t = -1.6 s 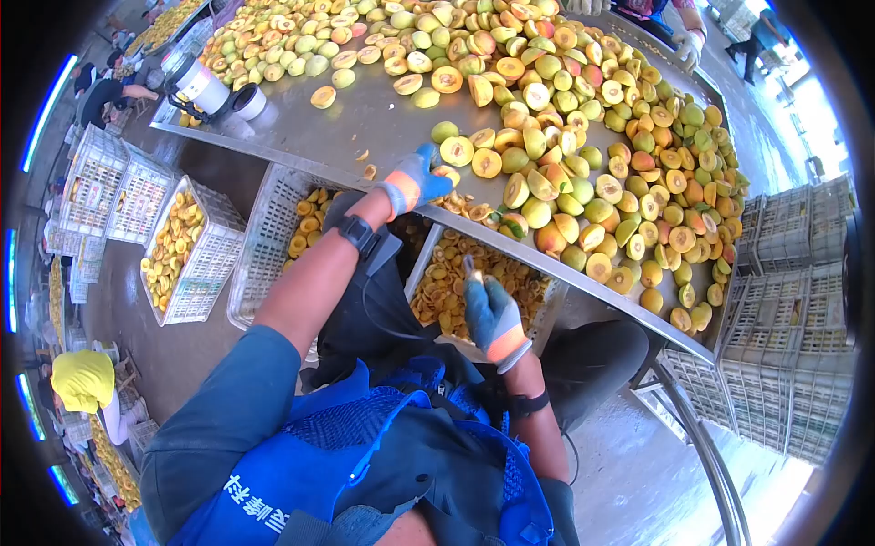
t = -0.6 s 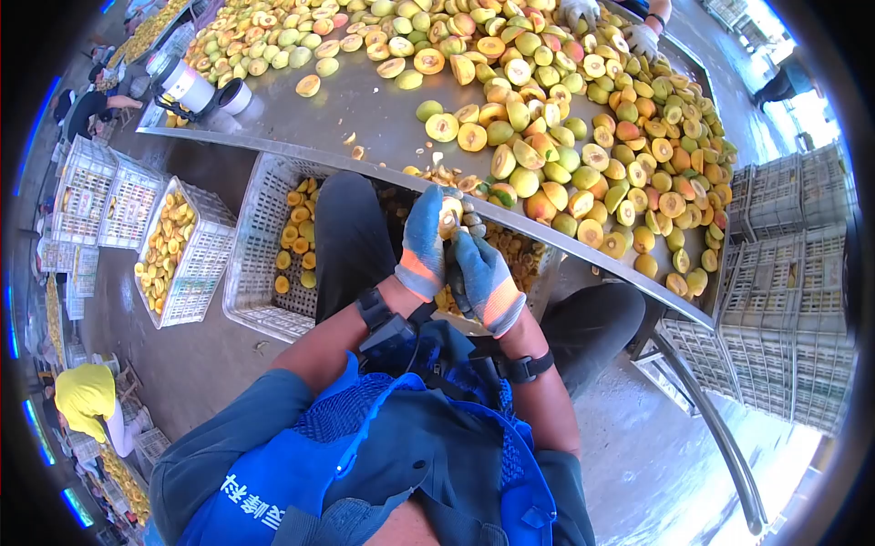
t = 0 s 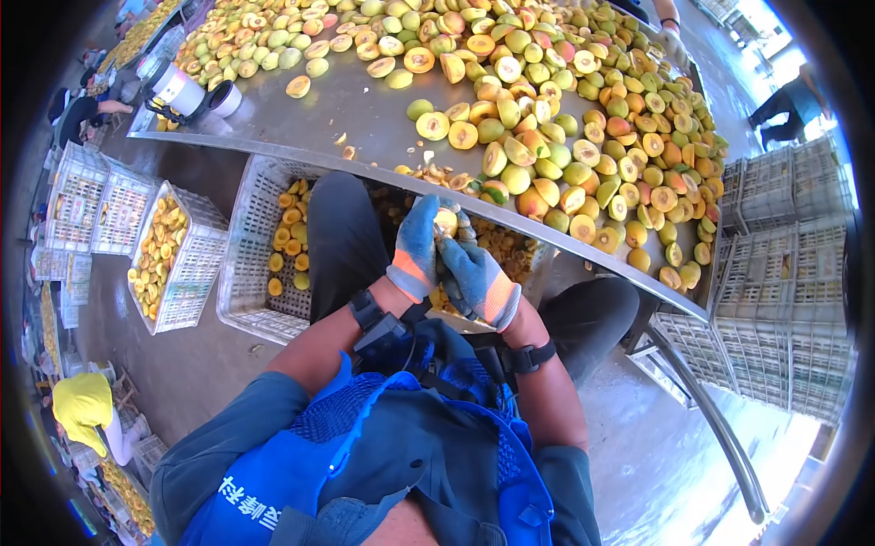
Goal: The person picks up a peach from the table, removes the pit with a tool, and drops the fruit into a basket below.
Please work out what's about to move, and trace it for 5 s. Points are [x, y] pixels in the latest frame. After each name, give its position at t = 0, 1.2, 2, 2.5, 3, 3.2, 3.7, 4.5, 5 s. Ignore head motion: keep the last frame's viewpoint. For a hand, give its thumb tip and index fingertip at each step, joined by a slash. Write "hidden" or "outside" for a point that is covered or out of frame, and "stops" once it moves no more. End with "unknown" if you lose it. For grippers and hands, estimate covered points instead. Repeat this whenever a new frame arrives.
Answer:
metal pitting tool: [443, 238] [454, 275] [462, 211] [455, 224] [452, 228] [448, 231] [451, 237] hidden hidden
yellow peach half: [432, 126] [432, 125] [444, 197] [445, 213] [445, 216] [442, 217] [446, 220] [449, 236] [453, 235]
left hand: [434, 198]/[453, 206] [434, 126]/[418, 107] [428, 181]/[444, 170] [431, 196]/[447, 189] [439, 203]/[450, 198] [444, 205]/[449, 206] [439, 200]/[452, 205] [441, 210]/[452, 220] [447, 214]/[459, 226]
right hand: [442, 249]/[437, 263] [452, 280]/[462, 284] [458, 223]/[459, 226] [447, 235]/[447, 236] [445, 240]/[457, 229] [445, 241]/[452, 224] [446, 243]/[449, 246] [442, 249]/[438, 277] [455, 251]/[449, 283]

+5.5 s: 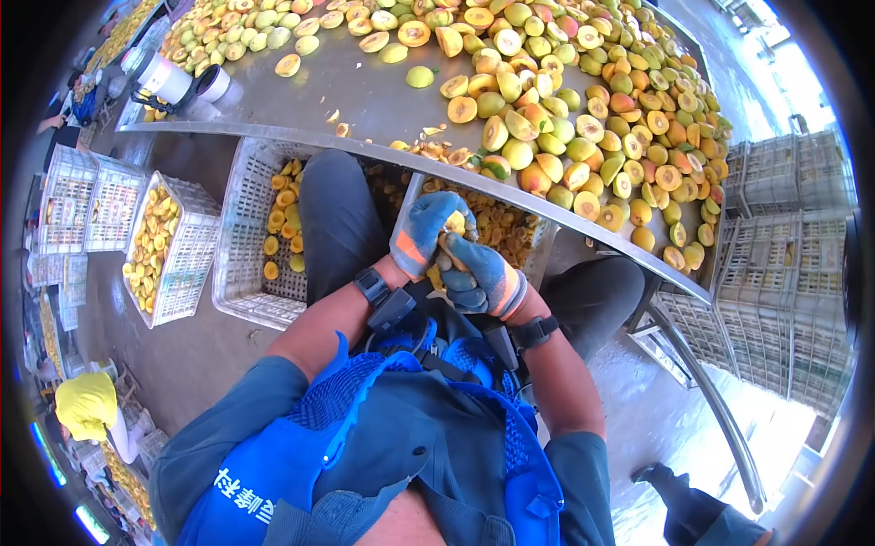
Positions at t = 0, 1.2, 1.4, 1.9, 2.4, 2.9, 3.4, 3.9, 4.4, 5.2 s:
metal pitting tool: [444, 254] [445, 269] [439, 255] [445, 254] [451, 259] [455, 263] [460, 267] [471, 265] [505, 253] [515, 199]
yellow peach half: [454, 224] [448, 241] [444, 237] [451, 236] [451, 246] [456, 253] [230, 180] hidden hidden hidden
yellow-green peach half: [494, 132] [494, 132] [494, 132] [494, 132] [494, 132] [494, 132] [494, 132] [494, 132] [495, 149] [498, 186]
left hand: [454, 201]/[463, 223] [439, 212]/[458, 232] [434, 202]/[454, 225] [444, 199]/[461, 222] [453, 212]/[455, 233] [460, 224]/[458, 226] [234, 172]/[224, 163] [284, 156]/[253, 132] [510, 138]/[503, 110] [495, 173]/[499, 162]
right hand: [454, 235]/[447, 265] [451, 257]/[440, 287] [442, 254]/[435, 280] [451, 253]/[442, 280] [451, 266]/[457, 276] [459, 281]/[474, 268] [457, 281]/[469, 276] [465, 277]/[476, 268] [489, 263]/[498, 256] [485, 210]/[508, 190]

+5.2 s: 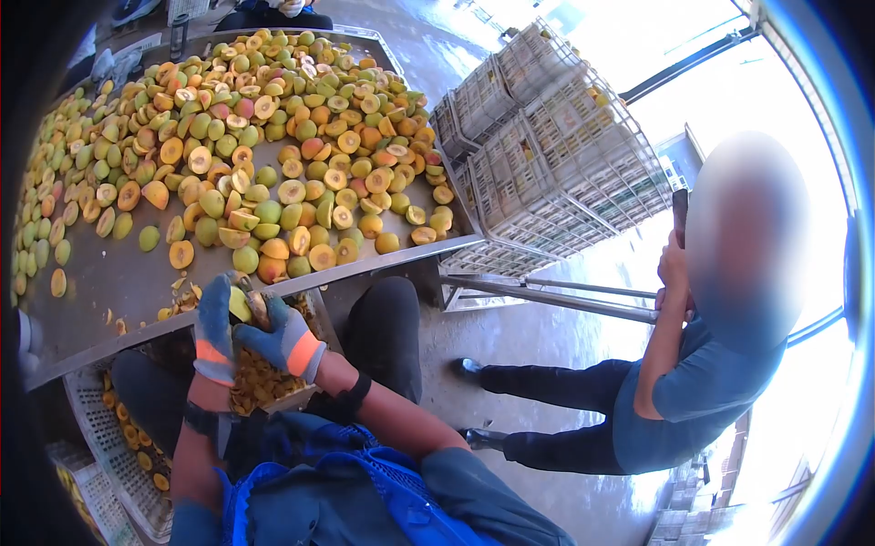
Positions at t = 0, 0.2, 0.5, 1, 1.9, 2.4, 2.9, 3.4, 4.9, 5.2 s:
metal pitting tool: [257, 303] [268, 306] [264, 309] [251, 331] [230, 351] [228, 342] [230, 346] [230, 353] [248, 371] [240, 375]
yellow-green peach half: [239, 303] [249, 333] [242, 342] [203, 335] [209, 352] [210, 343] [214, 346] [220, 341] hidden hidden
left hand: [230, 296]/[230, 282] [219, 319]/[238, 312] [226, 326]/[244, 318] [184, 330]/[195, 311] [185, 347]/[203, 329] [193, 336]/[202, 320] [226, 336]/[222, 325] [203, 323]/[218, 325] [96, 392]/[87, 391] [153, 278]/[140, 269]
right hand: [242, 328]/[249, 299] [253, 339]/[248, 313] [248, 333]/[248, 311] [254, 345]/[252, 350] [229, 364]/[230, 354] [231, 357]/[226, 354] [234, 361]/[237, 370] [231, 364]/[237, 376] [248, 375]/[259, 374] [247, 386]/[259, 381]

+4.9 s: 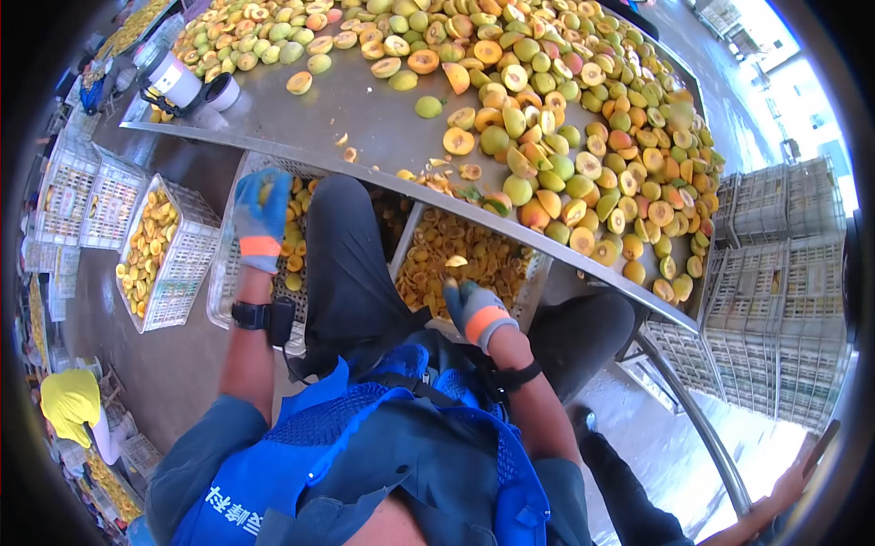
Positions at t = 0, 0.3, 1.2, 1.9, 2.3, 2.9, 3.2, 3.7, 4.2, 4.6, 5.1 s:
metal pitting tool: [451, 280] [440, 278] [526, 259] [486, 240] [480, 252] [469, 268] [475, 288] [446, 283] [488, 283] [504, 223] [509, 244]
yellow peach half: [458, 141] [458, 141] [433, 143] [470, 227] [477, 233] [470, 246] [477, 257] hidden hidden hidden hidden
peach half with leaves: [496, 203] [496, 203] [496, 203] [496, 203] [496, 203] [496, 203] [496, 203] [496, 203] [501, 198] [469, 191] [455, 214]
left hand: [283, 184]/[274, 176] [426, 140]/[414, 124] [428, 142]/[440, 145] [468, 212]/[484, 206] [461, 200]/[487, 216] [456, 208]/[479, 231] [474, 219]/[493, 247] [325, 182]/[313, 168] [508, 205]/[503, 187] [467, 188]/[486, 176] [460, 215]/[468, 194]
right hand: [449, 283]/[456, 290] [440, 291]/[451, 294] [516, 266]/[509, 273] [483, 256]/[483, 255] [477, 263]/[477, 257] [472, 269]/[462, 300] [485, 272]/[467, 302] [444, 287]/[454, 295] [488, 293]/[488, 298] [495, 244]/[489, 241] [491, 254]/[509, 246]

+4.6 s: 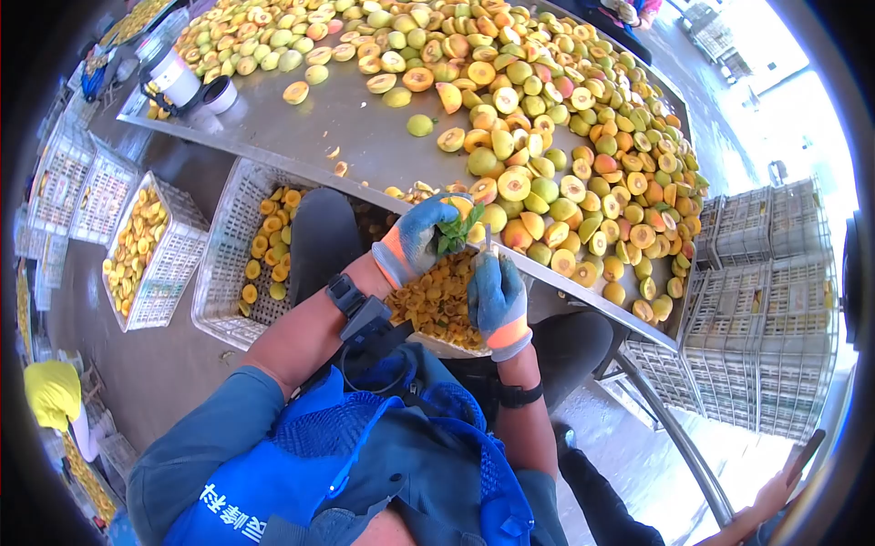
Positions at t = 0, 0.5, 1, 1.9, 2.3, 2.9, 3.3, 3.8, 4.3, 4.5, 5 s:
metal pitting tool: [488, 244] [492, 263] [452, 267] [440, 275] [434, 284] [444, 313] [449, 328] [441, 327] [445, 316] [447, 313] [471, 304]
peach half with leaves: [455, 212] [441, 233] [434, 250] [435, 263] [435, 270] [447, 289] [455, 307] [447, 315] hidden hidden hidden
left hand: [454, 209]/[473, 198] [446, 235]/[454, 214] [416, 239]/[442, 225] [433, 240]/[451, 254] [428, 228]/[445, 260] [451, 262]/[458, 292] [464, 279]/[462, 309] [463, 291]/[455, 311] [292, 190]/[282, 183] [325, 190]/[316, 173] [491, 206]/[500, 187]
right hand: [478, 264]/[473, 261] [474, 274]/[492, 266] [448, 282]/[451, 283] [431, 285]/[430, 290] [430, 292]/[427, 309] [453, 302]/[439, 328] [463, 310]/[453, 340] [442, 326]/[430, 349] [436, 322]/[448, 323] [442, 316]/[452, 322] [469, 314]/[473, 315]

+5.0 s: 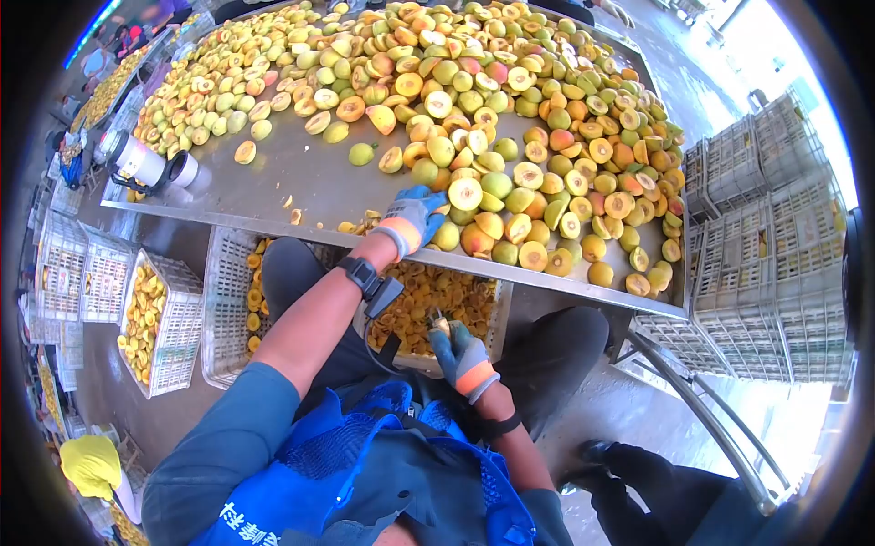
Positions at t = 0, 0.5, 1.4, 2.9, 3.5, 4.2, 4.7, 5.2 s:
metal pitting tool: [437, 321] [478, 252] [436, 279] [407, 301] [404, 311] [407, 305] [414, 307] [395, 318]
red-blushed peach half: [442, 207] [429, 212] [390, 280] [396, 287] [396, 298] [395, 299] [409, 293] [404, 305]
left hand: [440, 216]/[445, 195] [433, 223]/[432, 198] [390, 277]/[402, 259] [382, 272]/[399, 264] [402, 289]/[410, 283] [406, 288]/[405, 280] [395, 271]/[408, 278] [412, 298]/[418, 299]
right hand: [435, 332]/[443, 331] [471, 257]/[458, 266] [429, 297]/[423, 294] [405, 302]/[395, 314] [409, 316]/[400, 335] [403, 317]/[407, 318] [406, 319]/[412, 321] [398, 319]/[397, 346]

